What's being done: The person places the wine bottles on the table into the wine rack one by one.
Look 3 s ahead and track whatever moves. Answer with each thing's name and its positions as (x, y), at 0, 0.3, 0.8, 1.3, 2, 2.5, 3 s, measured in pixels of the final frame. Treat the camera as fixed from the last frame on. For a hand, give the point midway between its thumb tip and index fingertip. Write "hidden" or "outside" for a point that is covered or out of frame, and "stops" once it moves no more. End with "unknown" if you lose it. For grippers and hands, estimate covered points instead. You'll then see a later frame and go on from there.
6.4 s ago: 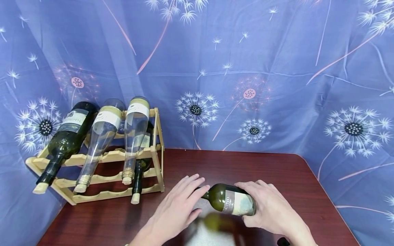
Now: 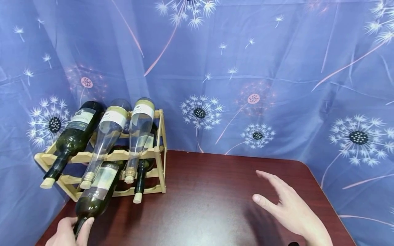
small dark green wine bottle with gray and pale landscape label: hidden (106, 178) (114, 161) (117, 156) (118, 154) (120, 149) (120, 149)

